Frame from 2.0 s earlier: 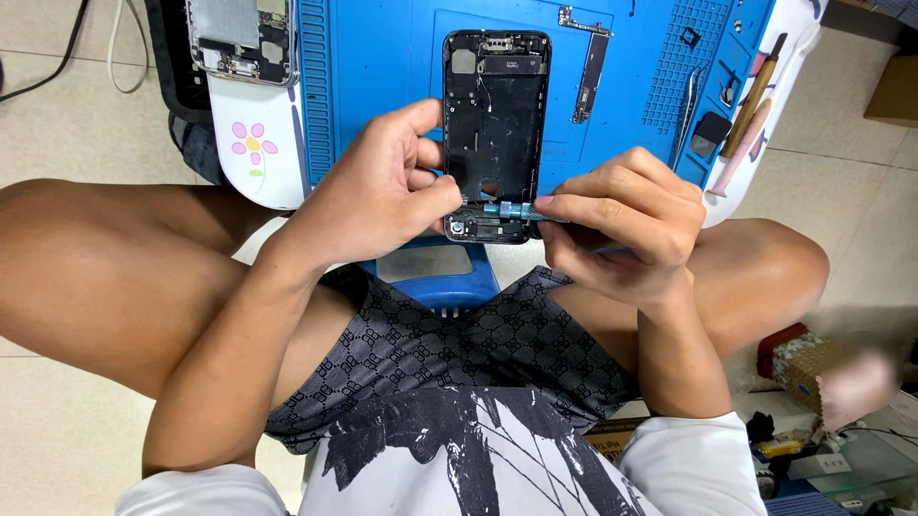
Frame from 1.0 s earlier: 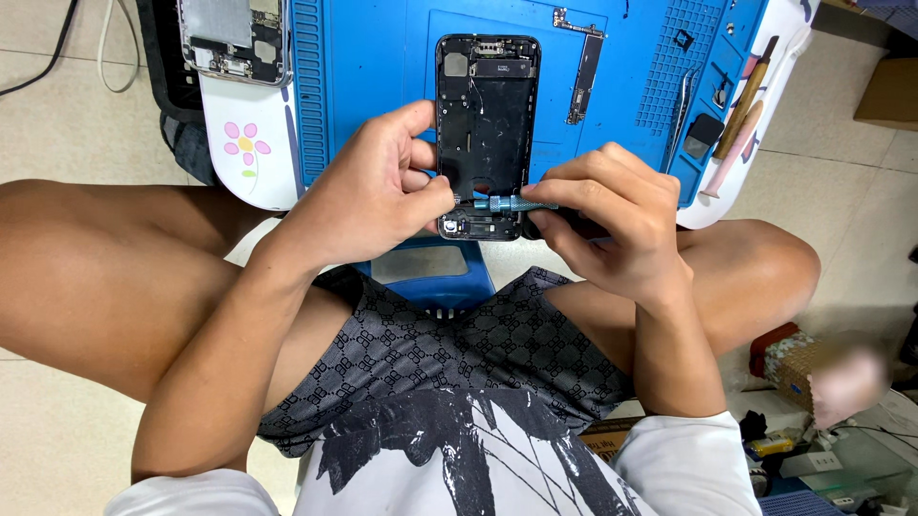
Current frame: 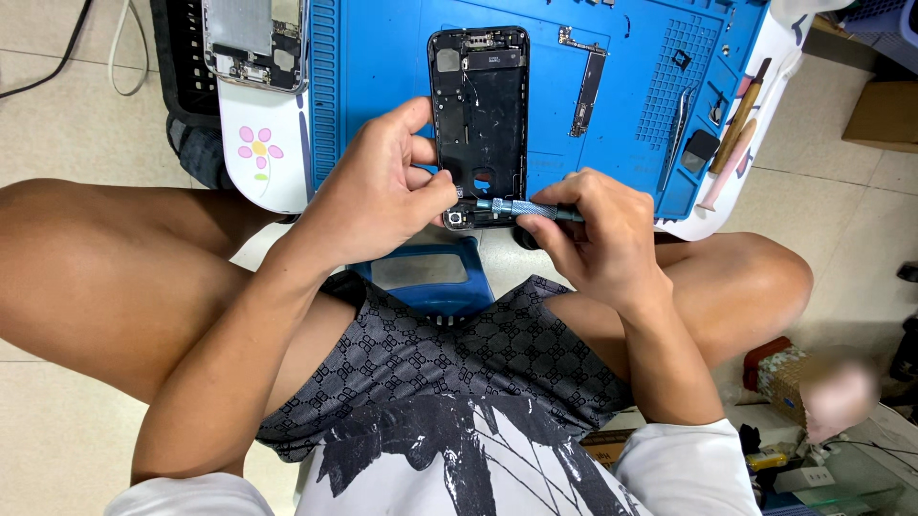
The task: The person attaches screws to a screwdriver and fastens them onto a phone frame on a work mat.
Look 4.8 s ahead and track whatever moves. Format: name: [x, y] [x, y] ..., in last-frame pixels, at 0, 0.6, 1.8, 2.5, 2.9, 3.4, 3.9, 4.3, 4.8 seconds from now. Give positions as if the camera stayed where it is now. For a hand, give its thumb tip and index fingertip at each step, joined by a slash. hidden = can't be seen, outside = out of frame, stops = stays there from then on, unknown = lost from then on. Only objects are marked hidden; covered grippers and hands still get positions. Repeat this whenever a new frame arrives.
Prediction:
black phone frame: [478, 128] [476, 125] [476, 127] [481, 131] [491, 122] [495, 120] [478, 114] [486, 124] [499, 108]
blue precision screwdriver: [528, 208] [526, 206] [526, 209] [528, 202] [530, 202] [540, 201] [528, 198] [540, 198] [556, 195]
left hand: [455, 178]/[473, 143] [454, 174]/[466, 145] [455, 174]/[465, 144] [463, 178]/[465, 154] [469, 173]/[468, 155] [474, 172]/[496, 124] [444, 179]/[455, 114] [455, 181]/[464, 125] [458, 169]/[471, 122]
right hand: [524, 217]/[546, 205] [527, 208]/[546, 207] [520, 215]/[545, 207] [518, 211]/[552, 192] [539, 191]/[561, 216] [534, 202]/[552, 198] [522, 211]/[539, 200] [531, 195]/[548, 212] [553, 188]/[568, 210]

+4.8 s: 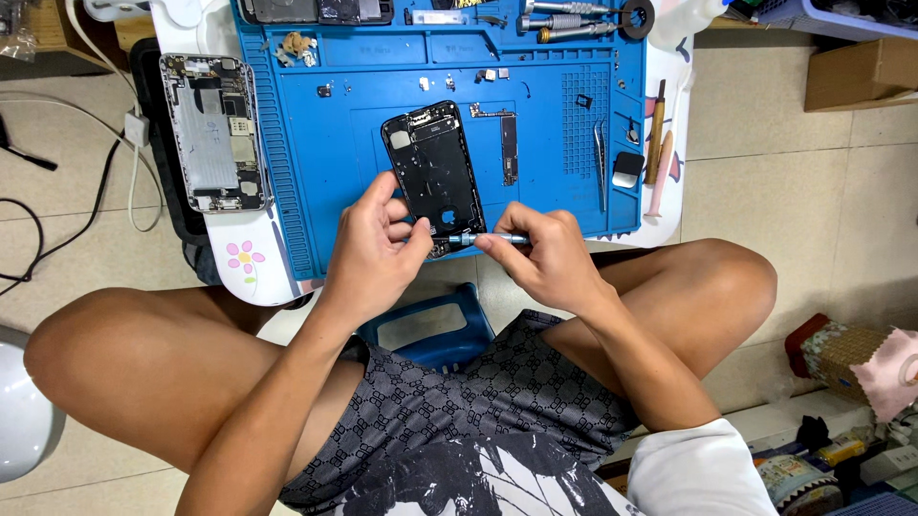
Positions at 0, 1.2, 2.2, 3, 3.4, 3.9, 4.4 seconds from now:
black phone frame: [433, 176] [446, 174] [473, 213] [489, 202] [492, 214] [496, 218] [501, 221]
blue precision screwdriver: [488, 239] [496, 234] [521, 201] [533, 218] stops
left hand: [411, 234]/[414, 193] [432, 222]/[442, 172] [439, 260]/[459, 212] [444, 232]/[449, 193] [454, 244]/[465, 198] [456, 248]/[471, 201] [459, 252]/[480, 204]
right hand: [483, 235]/[502, 249] [493, 227]/[513, 243] [493, 221]/[491, 224] [498, 229]/[508, 244] [492, 264]/[497, 246] [494, 270]/[503, 248] [495, 277]/[506, 250]

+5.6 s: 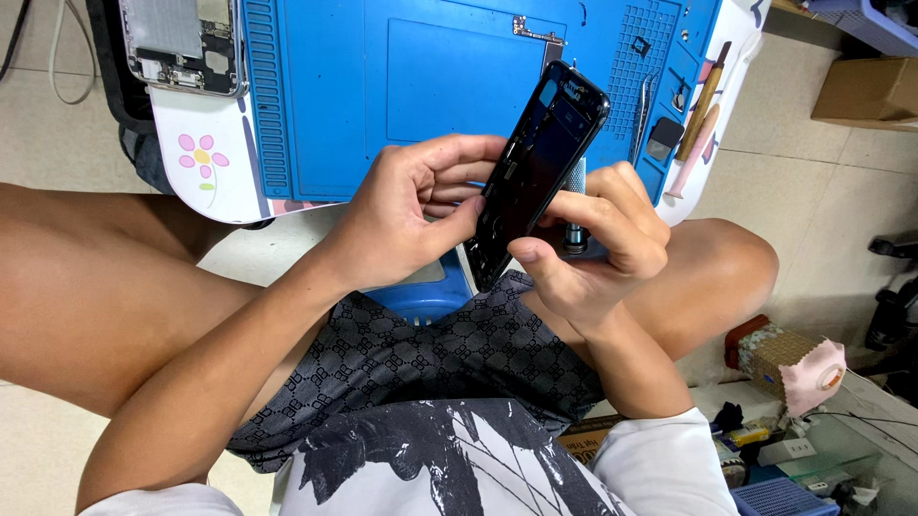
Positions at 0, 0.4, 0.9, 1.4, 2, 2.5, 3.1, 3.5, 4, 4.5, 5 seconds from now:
black phone frame: [535, 169] [535, 168] [527, 173] [529, 169] [419, 119] [435, 114] [441, 117] [441, 103] stops
blue precision screwdriver: [575, 178] [577, 174] [569, 176] [572, 172] [739, 85] [714, 69] [681, 71] [528, 149] [517, 157] [531, 163] [532, 165]
left hand: [487, 205]/[518, 145] [479, 204]/[512, 145] [482, 210]/[513, 151] [479, 204]/[508, 149] [367, 140]/[395, 96] [381, 111]/[403, 75] [404, 129]/[409, 80] [469, 146]/[476, 107] [465, 144]/[477, 136] [459, 145]/[466, 145] [463, 152]/[467, 153]
right hand: [504, 239]/[527, 203] [509, 235]/[528, 200] [499, 237]/[520, 203] [507, 231]/[524, 196] [735, 90]/[743, 74] [717, 77]/[710, 61] [689, 78]/[674, 67] [543, 151]/[518, 145] [528, 156]/[506, 154] [545, 161]/[526, 158] [542, 158]/[524, 156]

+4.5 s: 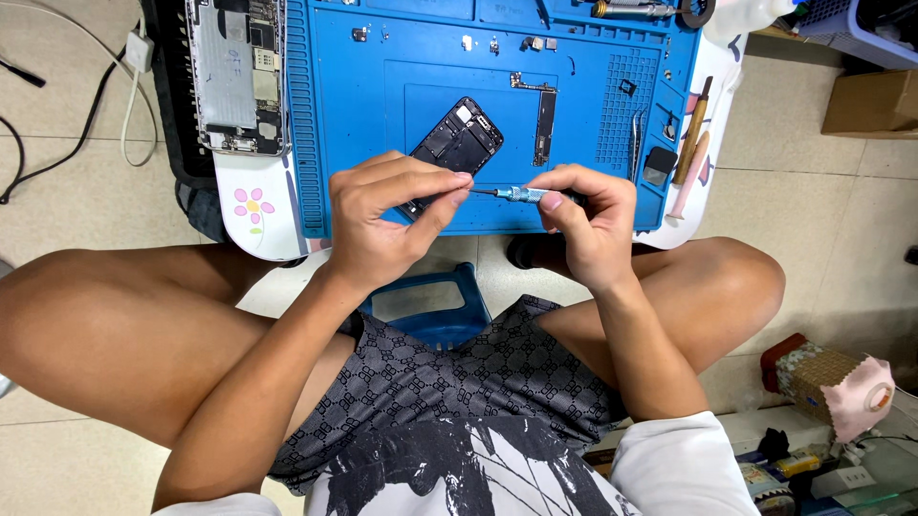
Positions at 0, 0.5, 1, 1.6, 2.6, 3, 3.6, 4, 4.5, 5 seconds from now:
left hand: [464, 184]/[471, 184] [469, 189]/[472, 190] [454, 191]/[470, 199] [453, 194]/[467, 197] [452, 190]/[467, 194] [453, 192]/[468, 196] [452, 194]/[463, 199] [450, 192]/[460, 200] [440, 180]/[443, 160] [425, 177]/[421, 155]
right hand: [541, 192]/[526, 191] [539, 190]/[523, 189] [532, 206]/[535, 177] [525, 208]/[529, 194] [527, 204]/[530, 195] [526, 203]/[532, 193] [525, 205]/[528, 196] [524, 202]/[524, 199] [537, 191]/[536, 187] [523, 182]/[525, 173]

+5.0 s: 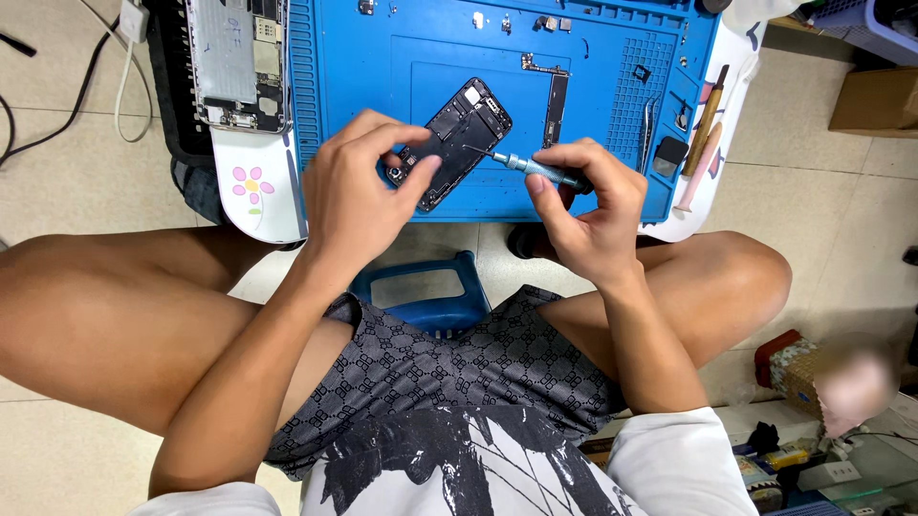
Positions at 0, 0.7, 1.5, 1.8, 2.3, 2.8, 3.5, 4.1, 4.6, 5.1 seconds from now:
blue precision screwdriver: [531, 168] [533, 202] [541, 215] [543, 224] [543, 225] [544, 223] [542, 223] [546, 222] [582, 167] [564, 157]
left hand: [431, 160]/[428, 137] [465, 183]/[473, 172] [465, 204]/[470, 208] [468, 212]/[471, 218] [463, 208]/[470, 221] [462, 215]/[470, 225] [458, 210]/[468, 222] [464, 225]/[470, 211] [408, 157]/[382, 137] [412, 153]/[406, 152]
right hand: [533, 167]/[535, 159] [521, 200]/[532, 193] [544, 211]/[545, 208] [544, 226]/[539, 210] [529, 227]/[539, 211] [529, 224]/[541, 214] [526, 225]/[537, 213] [531, 220]/[543, 209] [585, 174]/[595, 156] [561, 165]/[571, 143]

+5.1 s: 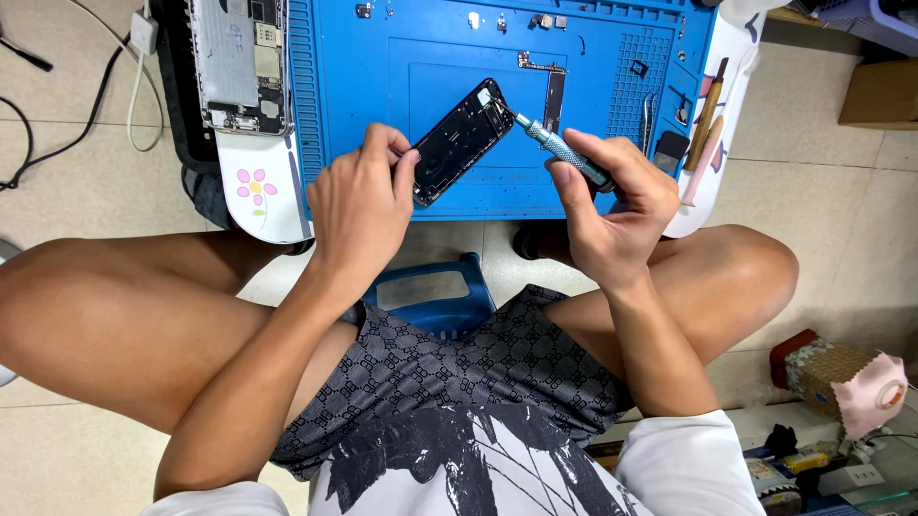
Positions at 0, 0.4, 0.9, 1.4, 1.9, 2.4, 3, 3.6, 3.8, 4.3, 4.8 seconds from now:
black phone frame: [455, 143] [495, 110] [519, 113] [520, 116] [513, 114] [503, 119] [495, 125] [499, 120] [493, 116] stops
blue precision screwdriver: [559, 149] [548, 173] [534, 192] [528, 190] [526, 189] [525, 189] [512, 187] stops
left hand: [411, 151]/[405, 150] [428, 147]/[434, 119] [452, 166]/[451, 131] [456, 169]/[449, 151] [454, 169]/[447, 151] [454, 184]/[448, 150] [451, 181]/[452, 154] [450, 182]/[448, 155] [448, 184]/[445, 153] [446, 183]/[446, 157] [443, 185]/[445, 161]
right hand: [556, 158]/[566, 135] [546, 181]/[556, 166] [541, 198]/[544, 189] [532, 196]/[536, 187] [529, 197]/[531, 184] [535, 196]/[547, 189] [539, 182]/[519, 206] [525, 191]/[523, 196] [516, 193]/[530, 197] [501, 195]/[516, 201] [501, 194]/[520, 189]

